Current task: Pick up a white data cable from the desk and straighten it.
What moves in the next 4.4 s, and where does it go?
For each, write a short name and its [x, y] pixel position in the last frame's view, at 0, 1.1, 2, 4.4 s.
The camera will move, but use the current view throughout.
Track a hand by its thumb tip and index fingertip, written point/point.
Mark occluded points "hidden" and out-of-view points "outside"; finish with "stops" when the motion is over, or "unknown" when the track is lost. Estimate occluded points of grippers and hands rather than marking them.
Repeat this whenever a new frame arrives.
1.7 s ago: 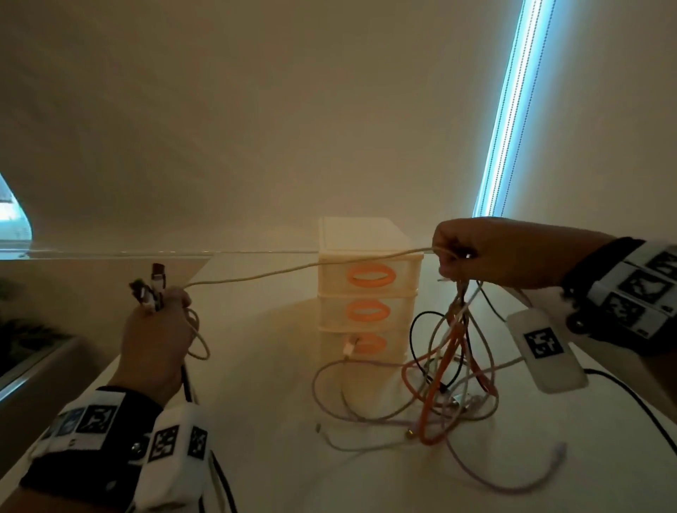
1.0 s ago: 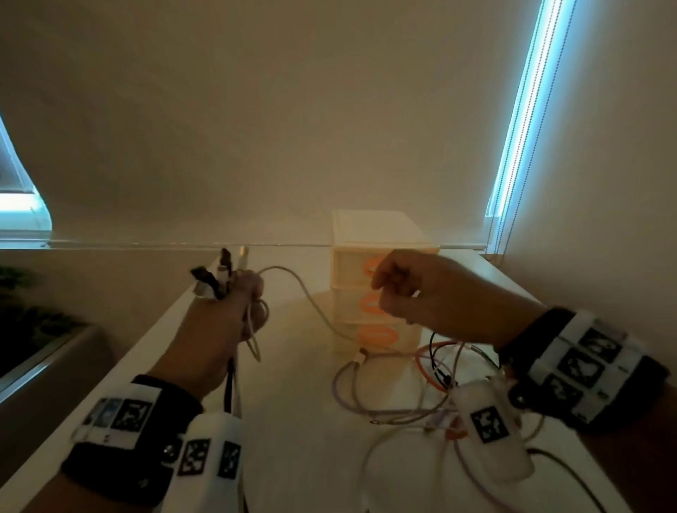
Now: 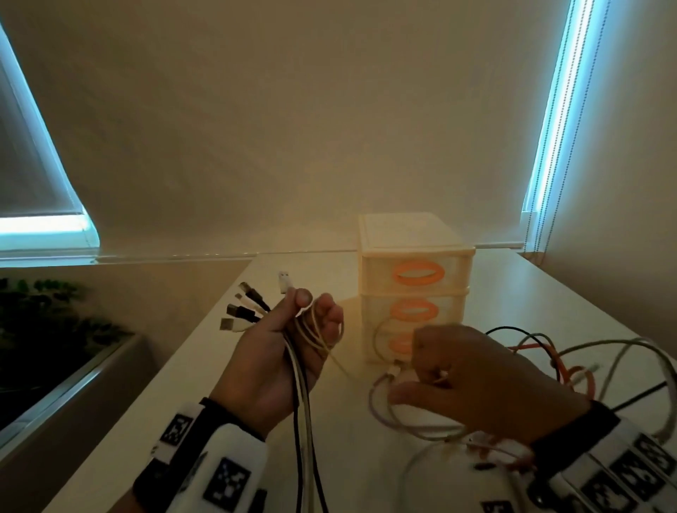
bundle of black and white cables: [290, 347] [295, 356] [333, 379] hidden
white data cable: [336, 358] [343, 356] [374, 363] hidden
left hand: [298, 289]/[307, 305] [298, 295]/[302, 314] [367, 331]/[367, 365] unknown
right hand: [391, 397]/[442, 393] [383, 357]/[394, 376] [393, 316]/[393, 335] unknown

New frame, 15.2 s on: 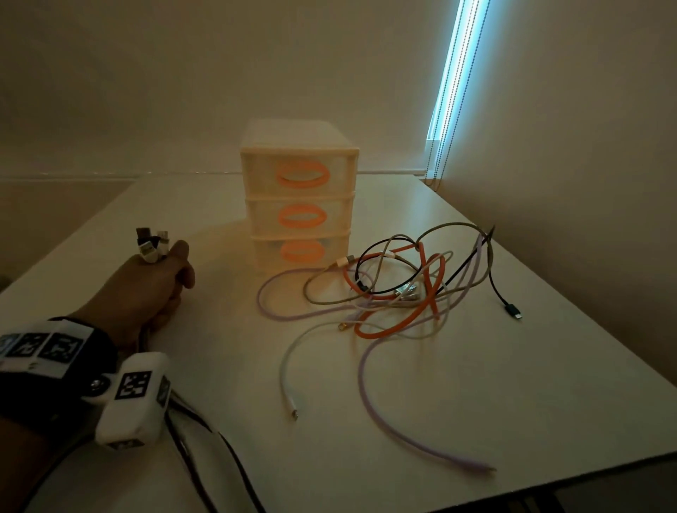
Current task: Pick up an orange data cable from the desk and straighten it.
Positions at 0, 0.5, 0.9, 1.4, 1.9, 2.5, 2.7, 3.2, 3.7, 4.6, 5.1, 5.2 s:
orange data cable: [415, 294] [415, 294] [415, 294] [415, 294] [422, 299] [408, 293] [408, 261] [408, 261] [352, 277] [347, 189] [315, 209] [322, 225]
tangle of assorted cables: [402, 283] [402, 283] [402, 283] [402, 283] [401, 281] [386, 275] [390, 263] [390, 263] [390, 263] [368, 265] [379, 281] [392, 281]
purple data cable: [363, 365] [328, 338] [265, 289] stops

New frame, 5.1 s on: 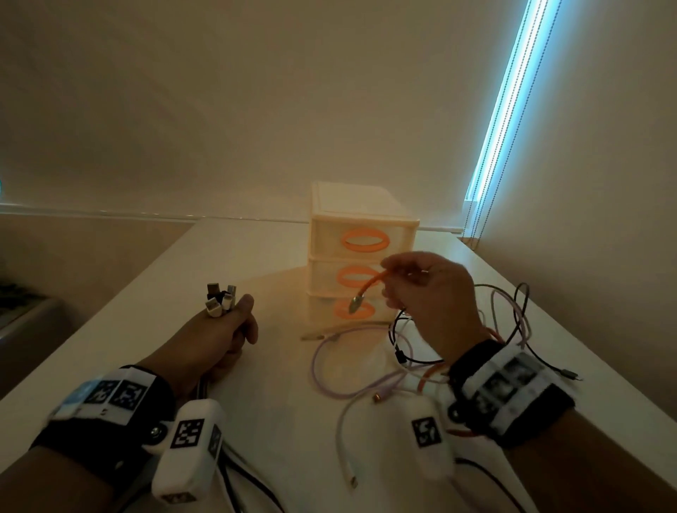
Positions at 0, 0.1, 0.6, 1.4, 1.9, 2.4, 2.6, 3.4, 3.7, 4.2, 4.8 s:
bundle of black and white cables: [201, 381] [201, 382] [267, 365] [288, 369] [258, 348] [254, 322] [249, 319] [283, 330] [256, 325] [255, 328] [283, 334]
white data cable: [241, 460] [240, 462] [279, 435] [302, 429] [286, 415] [292, 405] [290, 402] [293, 399] [277, 408] [280, 414] [294, 411]
orange data cable: [381, 277] [384, 291] [396, 284] [336, 321] [328, 311] [324, 300] [308, 320] [312, 320] [313, 314] [315, 325] [316, 323]
tangle of assorted cables: [434, 349] [444, 349] [444, 349] [455, 344] [457, 340] [457, 340] [457, 340] [453, 330] [447, 337] [455, 339] [445, 350]
left hand: [249, 295]/[254, 336] [249, 295]/[255, 336] [300, 274]/[312, 319] [307, 273]/[333, 303] [267, 259]/[291, 283] [244, 257]/[272, 285] [234, 251]/[253, 282] [295, 269]/[301, 310] [242, 253]/[254, 280] [243, 255]/[251, 279] [290, 269]/[297, 310]
right hand: [392, 276]/[388, 265] [384, 294]/[384, 286] [395, 281]/[404, 300] [344, 334]/[347, 323] [352, 306]/[343, 317] [346, 299]/[339, 310] [329, 323]/[323, 334] [328, 304]/[321, 300] [331, 324]/[332, 335] [347, 333]/[344, 345] [331, 313]/[315, 314]

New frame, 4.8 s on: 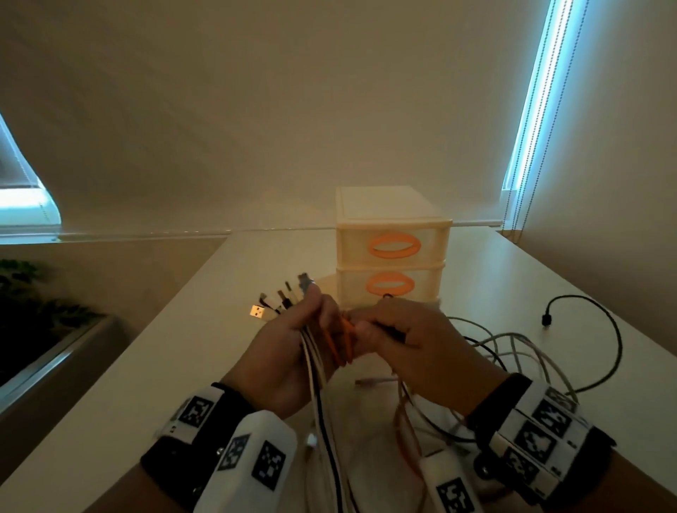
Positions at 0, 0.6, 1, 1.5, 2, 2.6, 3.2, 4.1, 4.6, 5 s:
bundle of black and white cables: [312, 351] [285, 347] [248, 335] [281, 350] [323, 361] [289, 347] [263, 340] [286, 347] [275, 344] [327, 358]
white data cable: [328, 434] [314, 429] [283, 424] [296, 434] [330, 440] [314, 437] [298, 426] [315, 433] [303, 432] [343, 437]
orange data cable: [345, 341] [339, 347] [338, 319] [347, 369] [358, 357] [342, 352] [350, 334] [355, 367] [334, 339] [357, 344]
tangle of assorted cables: [492, 370] [474, 372] [456, 369] [457, 376] [461, 383] [437, 392] [446, 376] [436, 393] [445, 396] [448, 414]
left hand: [316, 282]/[325, 326] [271, 274]/[278, 305] [229, 259]/[228, 287] [274, 268]/[276, 306] [349, 298]/[338, 343] [273, 277]/[280, 307] [235, 268]/[245, 295] [266, 275]/[277, 309] [275, 263]/[269, 297] [339, 294]/[340, 339]
right hand: [362, 327]/[344, 329] [362, 357]/[360, 365] [409, 327]/[411, 335] [389, 355]/[375, 357] [385, 293]/[386, 317] [367, 362]/[379, 365] [426, 328]/[429, 327] [389, 304]/[388, 304] [398, 334]/[407, 351] [363, 313]/[362, 318]

